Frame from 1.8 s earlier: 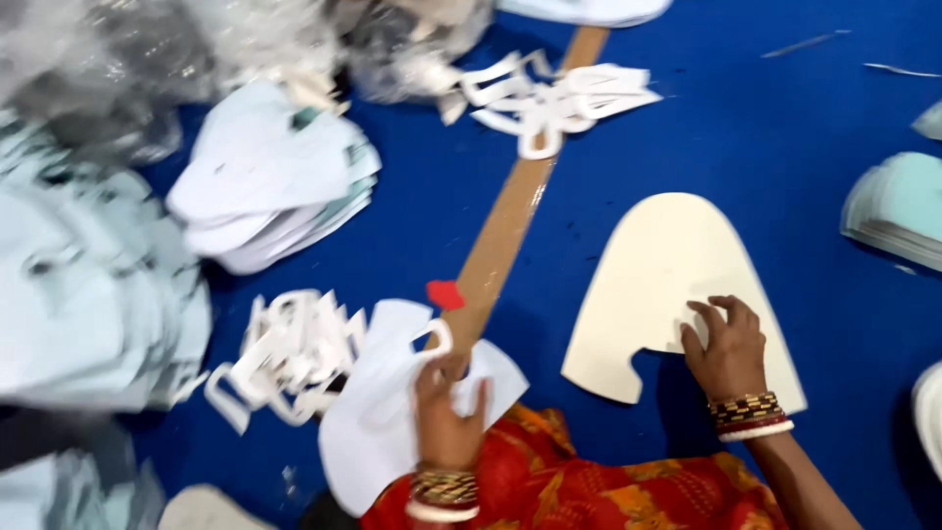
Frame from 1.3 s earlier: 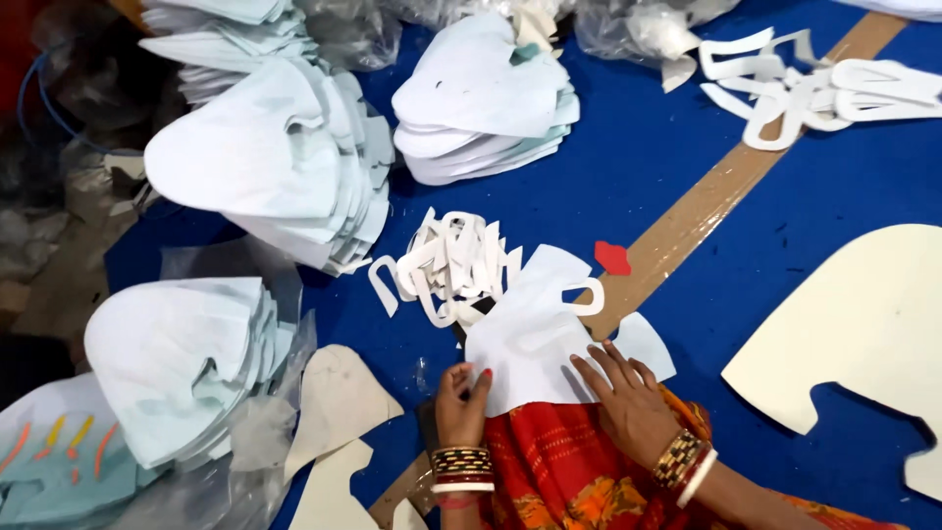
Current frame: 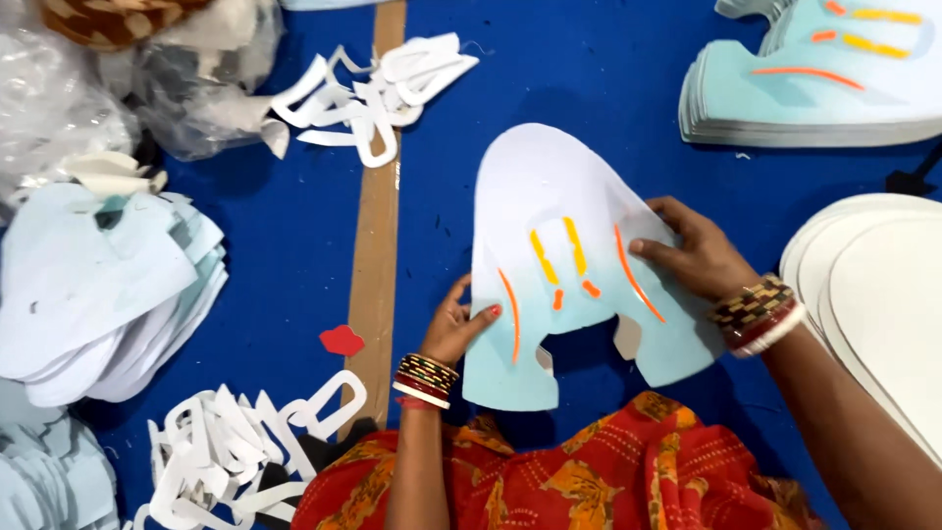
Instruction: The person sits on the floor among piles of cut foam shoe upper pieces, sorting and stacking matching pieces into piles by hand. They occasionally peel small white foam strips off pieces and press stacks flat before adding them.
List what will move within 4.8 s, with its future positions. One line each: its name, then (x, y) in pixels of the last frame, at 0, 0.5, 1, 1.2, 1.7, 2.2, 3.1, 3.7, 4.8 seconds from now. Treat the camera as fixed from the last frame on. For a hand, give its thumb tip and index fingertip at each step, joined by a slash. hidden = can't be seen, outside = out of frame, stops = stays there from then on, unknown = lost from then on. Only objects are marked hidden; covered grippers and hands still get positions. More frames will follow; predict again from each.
left hand: (498, 312)/(481, 274) (508, 299)/(479, 258) (512, 300)/(481, 258) (512, 298)/(482, 257) (513, 299)/(482, 255) (515, 298)/(481, 254) (517, 302)/(480, 256) (521, 358)/(512, 338) (521, 357)/(512, 342)
right hand: (629, 246)/(634, 219) (605, 266)/(623, 216) (605, 264)/(627, 213) (606, 264)/(626, 213) (605, 264)/(627, 213) (632, 304)/(648, 225) (588, 298)/(587, 253) (527, 291)/(526, 247) (526, 292)/(526, 248)

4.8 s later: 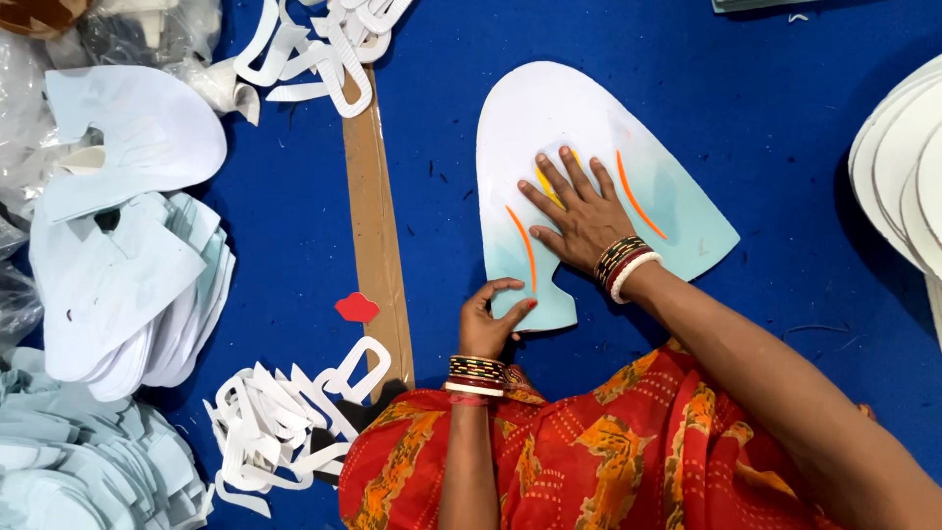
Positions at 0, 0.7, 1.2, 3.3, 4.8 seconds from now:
cream foam shoe upper piece: (930, 184) (930, 184) (930, 184) outside (580, 169)
left hand: (534, 301)/(523, 285) (515, 290)/(497, 290) (531, 205)/(482, 171) (507, 228)/(486, 201) (564, 236)/(500, 204)
right hand: (528, 231)/(521, 182) (530, 228)/(517, 182) (558, 190)/(563, 132) outside outside

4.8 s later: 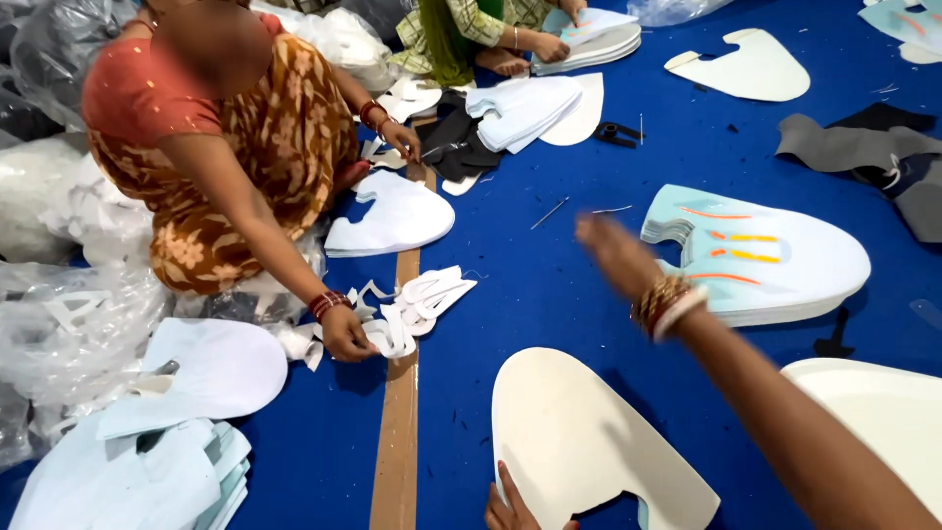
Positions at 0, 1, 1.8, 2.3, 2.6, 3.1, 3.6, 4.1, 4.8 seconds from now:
blue-white shoe upper with orange and yellow stripes: (395, 216) (395, 216) (395, 216) (395, 216) (395, 216) (395, 216) (395, 216) (410, 440) (390, 524)
left hand: (574, 503)/(513, 465) (576, 523)/(518, 486) (577, 527)/(517, 491) (577, 526)/(514, 493) (524, 484)/(503, 465) (506, 414)/(468, 402) (381, 514)/(368, 511) (358, 500)/(373, 509) outside
right hand: (583, 230)/(587, 218) (579, 469)/(574, 422) (579, 473)/(573, 425) (579, 472)/(571, 424) (579, 477)/(571, 428) (580, 476)/(570, 427) (586, 478)/(576, 428) (593, 478)/(582, 427) outside

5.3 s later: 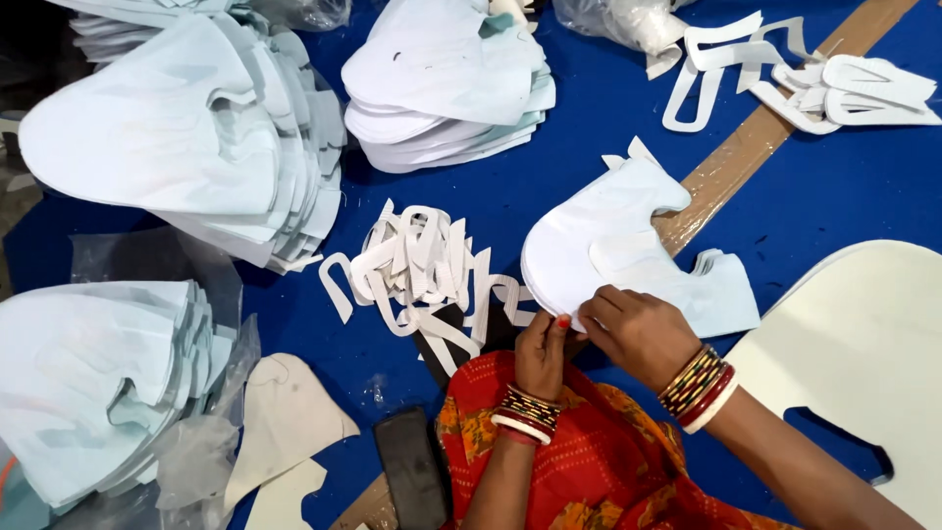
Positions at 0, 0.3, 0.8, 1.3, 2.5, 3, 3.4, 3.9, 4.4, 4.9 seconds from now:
cream foam shoe upper piece: (868, 346) (868, 346) (868, 346) (868, 346) (868, 346) (875, 349) (880, 351) (867, 343) (874, 343) (905, 347)
blue-white shoe upper with orange and yellow stripes: (621, 256) (629, 253) (628, 248) (763, 119) outside outside outside outside outside outside
pale blue shoe upper with white strips: hidden hidden hidden (592, 263) (618, 256) stops
left hand: (562, 315)/(575, 309) (570, 316)/(581, 319) (555, 301)/(537, 279) (516, 302)/(488, 279) (778, 400)/(787, 391) (823, 338)/(825, 281) (746, 277)/(724, 207) (777, 309)/(760, 244) (794, 324)/(779, 252) (840, 344)/(830, 274)
right hand: (584, 325)/(592, 314) (601, 299)/(613, 293) (587, 322)/(581, 295) (898, 40)/(927, 25) (936, 434)/(874, 382) outside (847, 450)/outside (854, 440)/outside (854, 436)/outside (875, 418)/outside

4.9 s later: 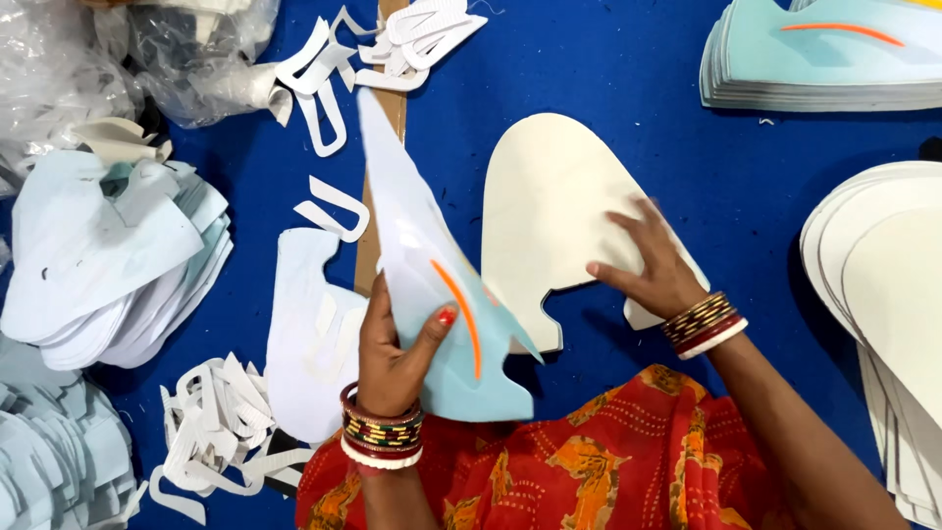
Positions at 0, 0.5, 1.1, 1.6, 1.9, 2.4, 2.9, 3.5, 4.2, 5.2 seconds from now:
blue-white shoe upper with orange and yellow stripes: (430, 272) (535, 251) (549, 227) (553, 228) (553, 230) (554, 227) (552, 223) (545, 229) (553, 235) (556, 233)
left hand: (447, 312)/(414, 257) (483, 296)/(448, 233) (522, 283)/(483, 238) (525, 283)/(482, 232) (524, 283)/(482, 232) (593, 326)/(592, 264) (591, 323)/(599, 266) (620, 330)/(609, 270) (498, 320)/(473, 302) (521, 342)/(503, 317)
right hand: (590, 281)/(610, 210) (614, 264)/(614, 234) (615, 245)/(638, 213) (614, 249)/(636, 219) (615, 251)/(638, 217) (622, 256)/(647, 213) (643, 298)/(652, 218) (682, 324)/(711, 320) (568, 269)/(568, 225) (545, 283)/(552, 229)

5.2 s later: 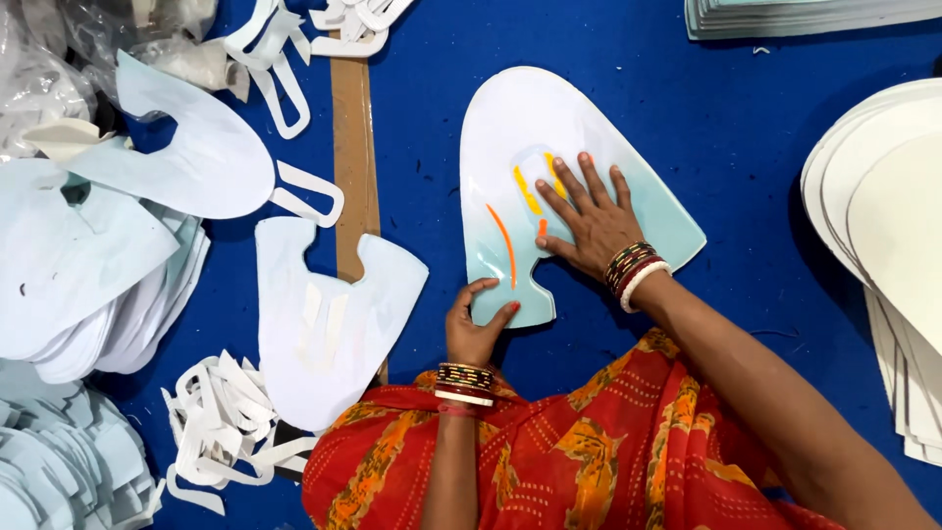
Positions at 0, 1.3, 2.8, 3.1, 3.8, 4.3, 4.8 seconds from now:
left hand: (517, 306)/(497, 282) (552, 236)/(476, 194) (603, 196)/(602, 151) (606, 208)/(620, 160) (613, 215)/(620, 159) (596, 199)/(595, 147) (595, 197)/(584, 148)
right hand: (537, 242)/(538, 184) (484, 192)/(462, 148) (621, 209)/(645, 158) (639, 181)/(651, 151) (641, 161)/(650, 156) (605, 220)/(606, 171) (583, 195)/(578, 145)

